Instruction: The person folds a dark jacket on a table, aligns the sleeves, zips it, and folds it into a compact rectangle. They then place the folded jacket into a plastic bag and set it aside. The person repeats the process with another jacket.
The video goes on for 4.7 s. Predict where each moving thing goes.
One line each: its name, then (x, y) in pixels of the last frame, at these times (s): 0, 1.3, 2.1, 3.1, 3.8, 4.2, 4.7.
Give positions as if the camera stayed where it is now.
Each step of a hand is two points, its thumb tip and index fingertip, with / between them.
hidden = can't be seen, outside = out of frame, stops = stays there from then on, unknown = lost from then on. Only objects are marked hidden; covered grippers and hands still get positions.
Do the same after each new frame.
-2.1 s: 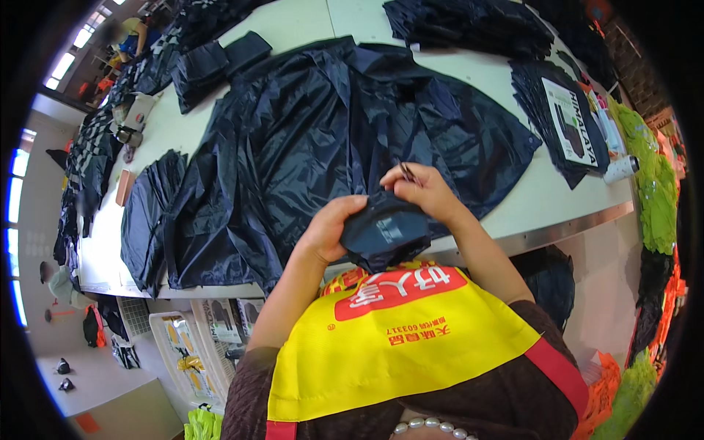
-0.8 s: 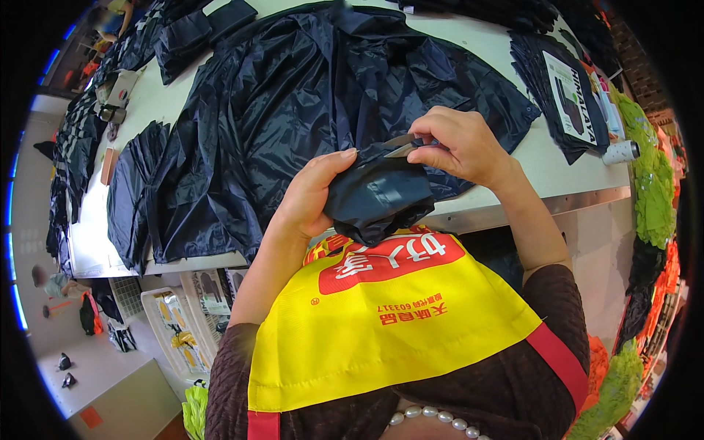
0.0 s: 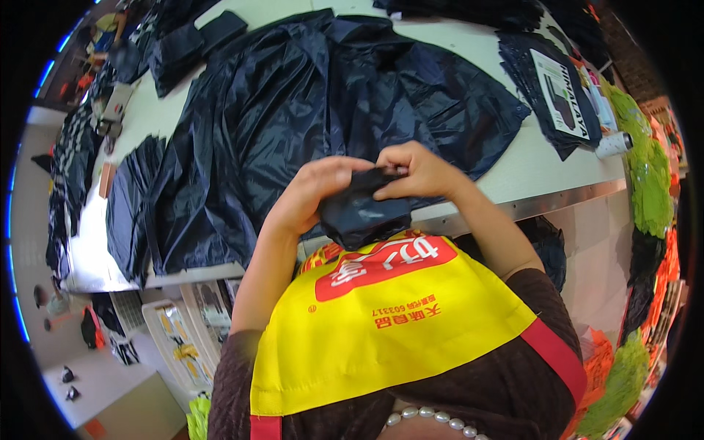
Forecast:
dark navy rain jacket: (324, 121) (343, 126) (285, 137) (259, 323) (318, 175) (313, 187) (313, 187)
small thread snips: (394, 170) (460, 162) (557, 157) stops
left hand: (346, 175)/(363, 171) (265, 201)/(268, 195) (289, 89)/(268, 71) outside (162, 177)/(166, 183) (169, 161)/(174, 163) (161, 101)/(150, 105)
right hand: (382, 202)/(381, 181) (436, 186)/(445, 178) (351, 247)/(333, 242) (255, 266)/(285, 234) (347, 48)/(355, 33) (334, 77)/(344, 71) (262, 36)/(252, 17)

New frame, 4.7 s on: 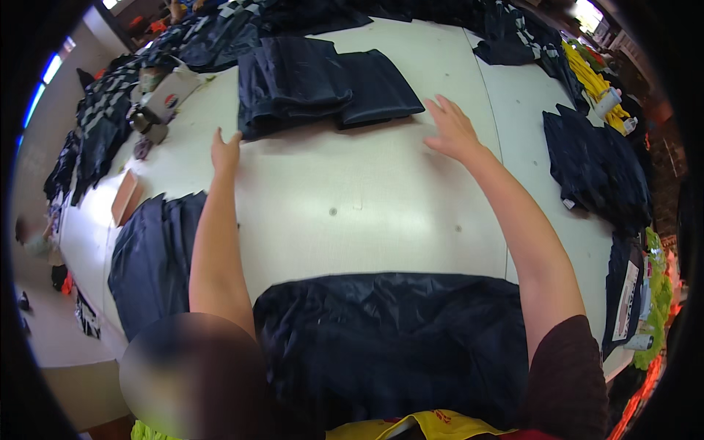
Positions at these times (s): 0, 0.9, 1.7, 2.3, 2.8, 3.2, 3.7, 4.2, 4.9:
dark navy rain jacket: (391, 346) (391, 346) (388, 347) (443, 330) (461, 355) (442, 335) (432, 310) (442, 299) (444, 323)
small stack of folded dark jackets: (321, 86) (458, 115) (543, 164) (543, 164) (543, 164) (543, 164) (543, 164) (543, 164) hidden
left hand: (237, 133)/(218, 128) (383, 118)/(391, 106) (336, 369)/(306, 351) (371, 347)/(340, 335) (390, 213)/(393, 209) (412, 369)/(380, 349) (385, 304)/(363, 274) (387, 322)/(353, 289) (523, 403)/(519, 403)
right hand: (431, 138)/(429, 100) (515, 166)/(504, 143) (503, 400)/(510, 379) (559, 326)/(580, 303) (610, 341)/(601, 346) (545, 357)/(557, 325) (524, 366)/(538, 343) (554, 366)/(549, 364) (553, 391)/(566, 378)

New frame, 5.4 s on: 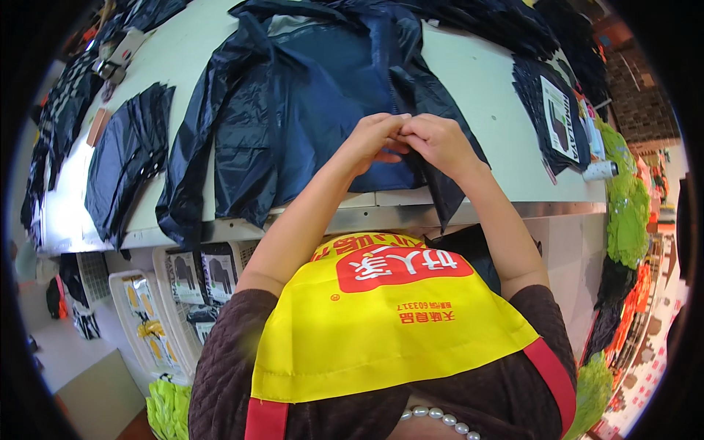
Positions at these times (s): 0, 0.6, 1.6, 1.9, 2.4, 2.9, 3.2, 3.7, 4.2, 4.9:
left hand: (405, 118)/(405, 130) (358, 95)/(367, 107) (394, 163)/(387, 164) (346, 176)/(332, 167) (289, 166)/(287, 157) (332, 209)/(329, 211) (299, 213)/(303, 219) (321, 172)/(341, 173) (336, 162)/(344, 161) (345, 161)/(352, 163)
right hand: (407, 138)/(408, 134) (357, 250)/(355, 243) (403, 152)/(395, 160) (381, 163)/(387, 171) (364, 153)/(348, 160) (336, 155)/(327, 162) (346, 161)/(342, 162) (340, 160)/(335, 159) (362, 164)/(360, 169) (364, 161)/(364, 168)

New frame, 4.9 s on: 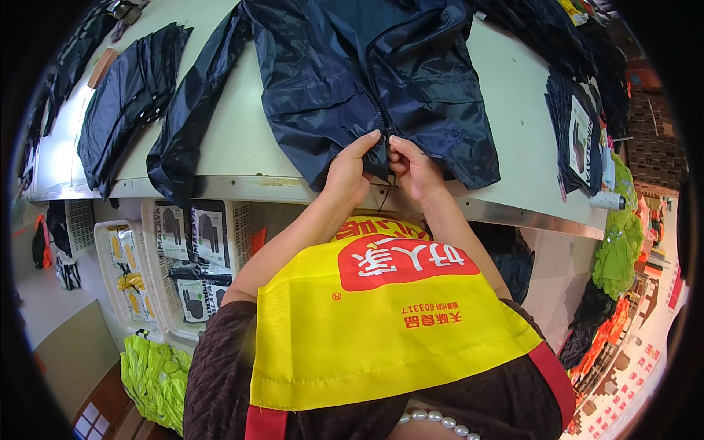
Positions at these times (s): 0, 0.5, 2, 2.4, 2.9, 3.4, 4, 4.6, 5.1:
dark navy rain jacket: (368, 82) (371, 83) (313, 77) (311, 69) (356, 102) (359, 77) (358, 92) (343, 86) (356, 90)
left hand: (375, 133)/(381, 137) (383, 143)/(391, 147) (222, 118)/(215, 123) (191, 107)/(188, 103) (215, 106)/(205, 102) (177, 135)/(174, 133) (207, 106)/(206, 105) (203, 105)/(206, 100) (205, 112)/(199, 112)
right hand: (393, 138)/(393, 145) (394, 137)/(395, 143) (433, 130)/(449, 114) (458, 66)/(454, 61) (492, 101)/(497, 104) (516, 46)/(509, 35) (478, 57)/(482, 54) (295, 83)/(305, 81) (478, 67)/(485, 75)

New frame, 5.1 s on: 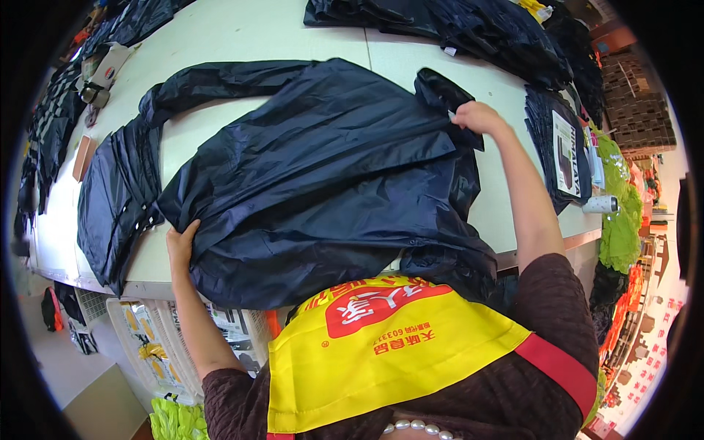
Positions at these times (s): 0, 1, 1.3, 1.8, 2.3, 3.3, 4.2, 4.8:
dark navy rain jacket: (336, 181) (348, 169) (344, 166) (326, 178) (299, 178) (295, 176) (278, 184) (281, 183)
left hand: (196, 220)/(190, 217) (352, 135)/(347, 132) (350, 135)/(345, 133) (353, 131)/(343, 124) (340, 124)/(333, 118) (195, 159)/(192, 146) (181, 211)/(181, 209) (187, 208)/(184, 208)
right hand: (453, 122)/(460, 126) (419, 111)/(418, 108) (418, 111)/(419, 108) (422, 110)/(425, 110) (363, 112)/(366, 95) (326, 158)/(311, 130) (271, 158)/(273, 155) (272, 162)/(280, 154)

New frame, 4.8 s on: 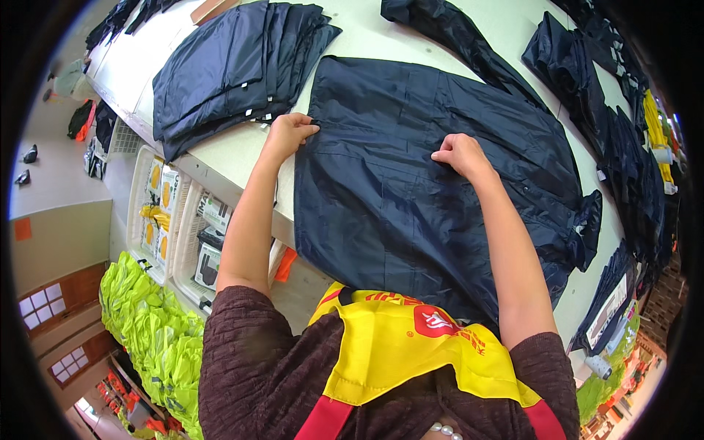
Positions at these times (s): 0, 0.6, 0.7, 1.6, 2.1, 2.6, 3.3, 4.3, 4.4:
dark navy rain jacket: (429, 181) (430, 182) (428, 185) (488, 229) (507, 268) (366, 394) (528, 374) (518, 219) (514, 215)
left hand: (317, 129)/(312, 125) (320, 124)/(311, 122) (319, 125)/(311, 124) (378, 152)/(368, 135) (472, 310)/(486, 286) unknown
right hand: (434, 157)/(444, 155) (434, 157)/(445, 151) (432, 157)/(443, 151) (556, 282)/(565, 290) (489, 316)/(505, 289) (506, 272)/(511, 262) (546, 372)/(535, 361) (586, 282)/(576, 280) (585, 284)/(578, 281)

